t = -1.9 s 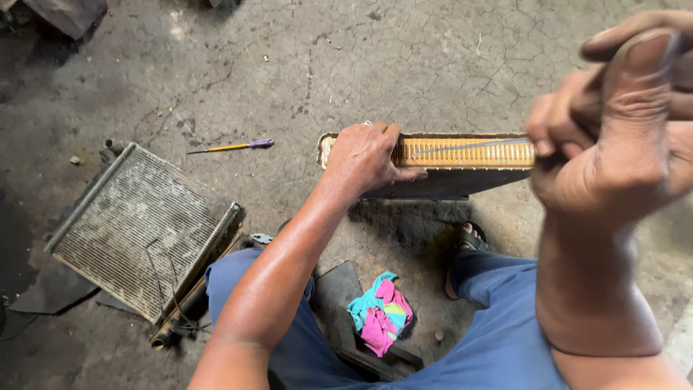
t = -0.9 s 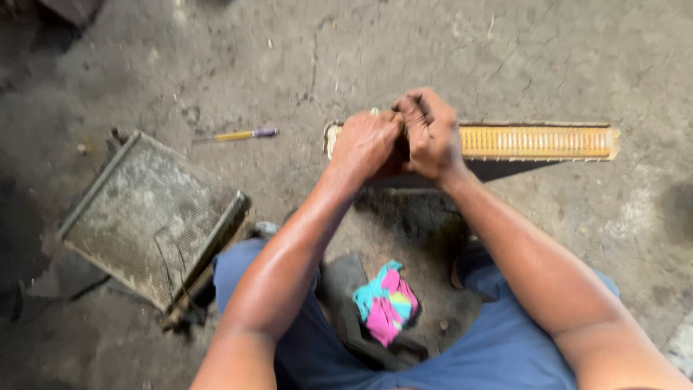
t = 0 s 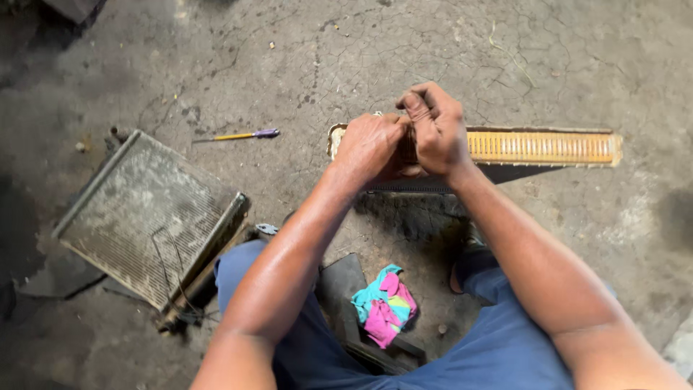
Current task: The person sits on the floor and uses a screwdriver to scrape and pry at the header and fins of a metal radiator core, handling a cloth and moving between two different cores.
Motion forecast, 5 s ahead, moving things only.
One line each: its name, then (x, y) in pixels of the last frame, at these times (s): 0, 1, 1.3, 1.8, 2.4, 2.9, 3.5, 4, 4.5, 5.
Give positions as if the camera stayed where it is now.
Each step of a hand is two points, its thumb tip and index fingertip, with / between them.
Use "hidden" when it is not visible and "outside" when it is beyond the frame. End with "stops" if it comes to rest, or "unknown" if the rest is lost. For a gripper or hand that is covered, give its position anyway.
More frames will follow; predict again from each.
long thin metal rod with red handle: hidden (424, 133) (455, 125) (430, 143) hidden hidden (444, 137) (444, 134) (444, 131) (445, 128)
left hand: (408, 153)/(397, 132) (410, 168)/(388, 131) (414, 173)/(392, 133) (413, 175)/(388, 136) (409, 171)/(389, 133) (413, 173)/(388, 132) (413, 175)/(388, 136) (410, 175)/(391, 131) (404, 170)/(387, 137) (413, 170)/(391, 131)
right hand: (409, 97)/(405, 105) (428, 84)/(419, 98) (513, 45)/(485, 75) (434, 76)/(423, 91) (420, 92)/(413, 106) (427, 77)/(417, 91) (467, 56)/(449, 75) (434, 80)/(422, 93) (413, 104)/(409, 116) (482, 53)/(463, 67)

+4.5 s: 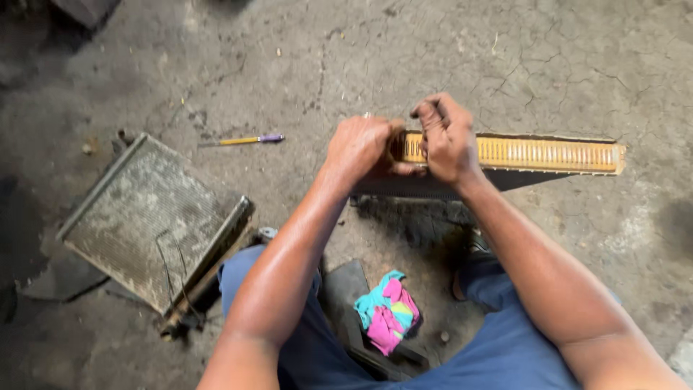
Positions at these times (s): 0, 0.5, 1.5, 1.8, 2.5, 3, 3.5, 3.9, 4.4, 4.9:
long thin metal rod with red handle: (456, 129) (456, 126) (547, 139) (595, 131) (555, 146) (552, 145) (555, 144) (548, 145) (517, 138) (476, 128)
right hand: (422, 102)/(418, 114) (497, 53)/(476, 66) (670, 89)/(645, 104) (674, 120)/(657, 133) outside/(692, 154) (686, 145)/outside (683, 149)/outside (684, 141)/outside (421, 86)/(417, 98) (557, 41)/(529, 53)

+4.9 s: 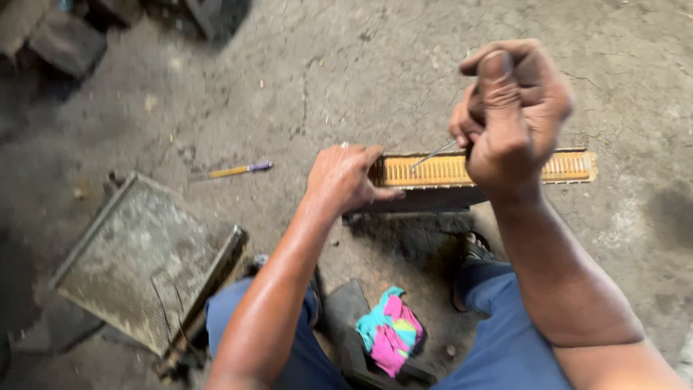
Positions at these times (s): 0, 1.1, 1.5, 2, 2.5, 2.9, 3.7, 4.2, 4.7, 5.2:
long thin metal rod with red handle: (436, 153) (430, 158) (428, 160) (428, 152) (460, 146) (490, 141) (502, 160) (503, 160) (500, 164) (435, 165)
right hand: (494, 70)/(473, 81) (389, 119)/(384, 130) (476, 87)/(452, 84) (465, 75)/(445, 90) (385, 120)/(383, 129) (631, 61)/(590, 72) outside/(671, 106) outside/(675, 149) (682, 126)/(667, 107) (519, 63)/(494, 87)

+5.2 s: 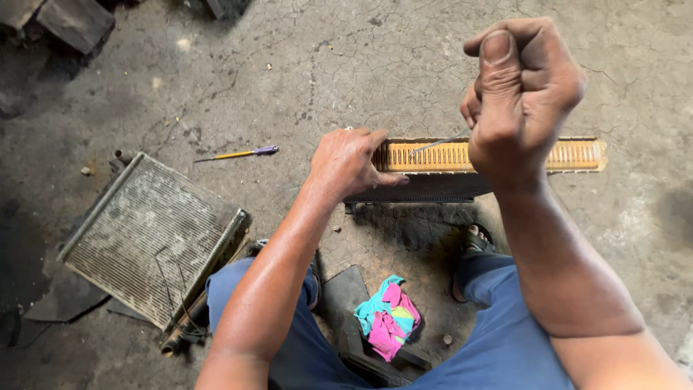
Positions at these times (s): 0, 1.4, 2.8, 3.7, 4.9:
long thin metal rod with red handle: (440, 143) hidden hidden hidden (462, 144)
right hand: (533, 35)/(505, 62) (399, 98)/(394, 111) (390, 94)/(386, 107) (414, 89)/(401, 99) (602, 53)/(570, 106)

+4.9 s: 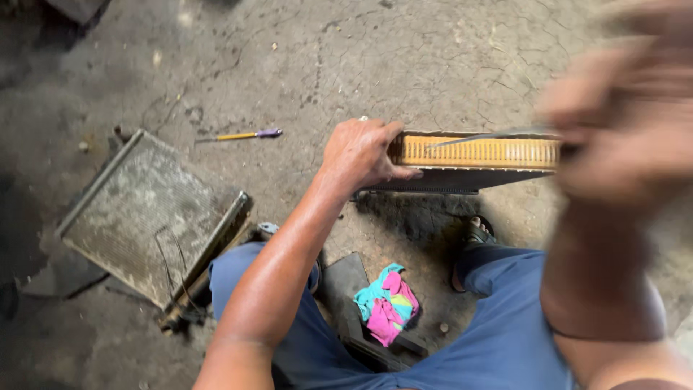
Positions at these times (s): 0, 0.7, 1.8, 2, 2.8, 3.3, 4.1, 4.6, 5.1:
long thin metal rod with red handle: (489, 134) hidden hidden hidden (434, 130) (477, 119) (479, 130) (475, 128) (471, 127)
left hand: (418, 178)/(395, 142) (417, 173)/(395, 132) (416, 171)/(396, 129) (415, 167)/(391, 128) (414, 165)/(391, 128) (427, 173)/(400, 133) (424, 174)/(395, 138) (422, 170)/(393, 134) (414, 162)/(396, 132)

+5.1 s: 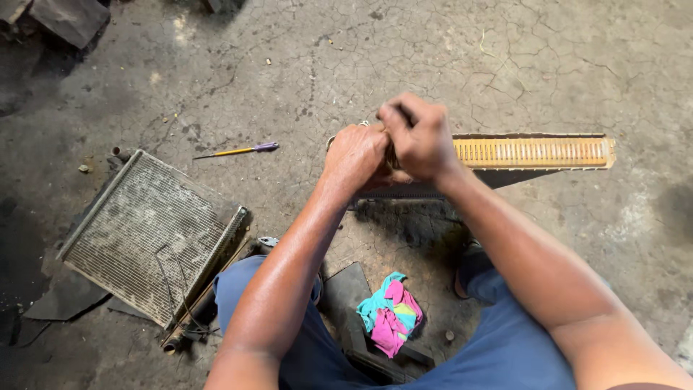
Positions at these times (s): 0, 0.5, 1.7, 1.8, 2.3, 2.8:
long thin metal rod with red handle: (457, 137) (453, 136) (446, 143) (455, 138) (427, 133) (437, 140)
left hand: (407, 171)/(388, 141) (416, 182)/(389, 147) (419, 182)/(391, 144) (420, 183)/(391, 144) (392, 153)/(384, 140) (415, 176)/(388, 144)
right hand: (393, 99)/(389, 107) (485, 54)/(466, 79) (445, 84)/(435, 96) (481, 70)/(467, 87) (401, 119)/(399, 115) (444, 76)/(431, 85)

